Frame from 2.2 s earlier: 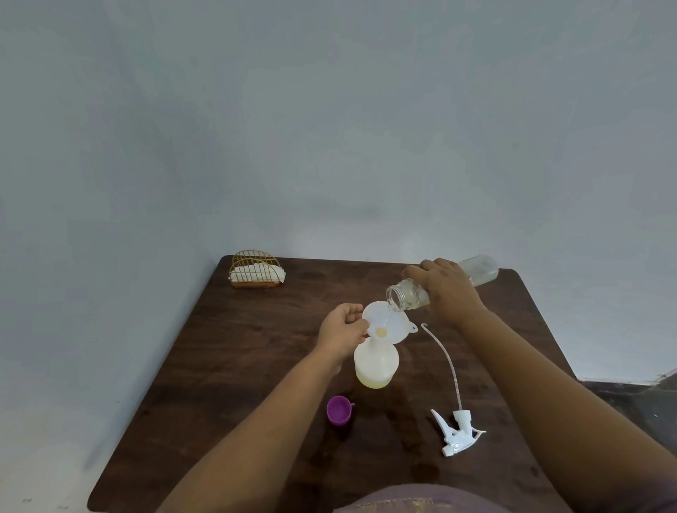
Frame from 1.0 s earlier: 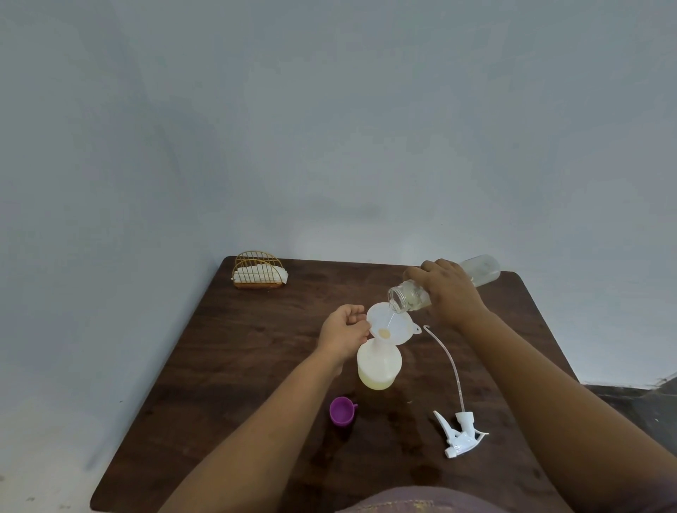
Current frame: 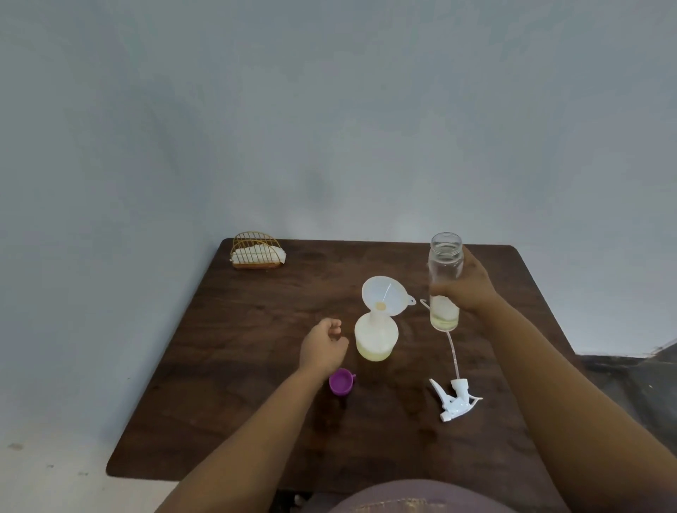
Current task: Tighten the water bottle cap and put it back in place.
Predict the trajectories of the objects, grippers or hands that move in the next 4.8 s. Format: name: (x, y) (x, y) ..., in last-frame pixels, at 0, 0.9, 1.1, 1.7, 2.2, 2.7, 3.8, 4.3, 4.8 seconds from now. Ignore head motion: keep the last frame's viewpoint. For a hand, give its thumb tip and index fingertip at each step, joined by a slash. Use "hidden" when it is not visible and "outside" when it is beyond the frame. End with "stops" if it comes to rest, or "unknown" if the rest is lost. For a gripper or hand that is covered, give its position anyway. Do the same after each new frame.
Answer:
clear water bottle: (445, 282) (373, 377) (329, 369) (314, 368) stops
purple bottle cap: (341, 382) (317, 375) (282, 335) (301, 339) (318, 339) (317, 339) (310, 339) (308, 340) (312, 335)
left hand: (341, 339)/(338, 322) (328, 384)/(315, 362) (294, 345)/(280, 326) (315, 360)/(296, 323) (327, 357)/(328, 317) (329, 364)/(326, 330) (326, 363)/(322, 328) (327, 367)/(321, 325) (326, 371)/(319, 329)
right hand: (430, 291)/(435, 263) (354, 385)/(376, 353) (311, 379)/(332, 344) (303, 378)/(323, 339) (307, 375)/(320, 333) (332, 330)/(336, 288) (317, 354)/(308, 321) (307, 353)/(304, 327) (295, 338)/(333, 351)

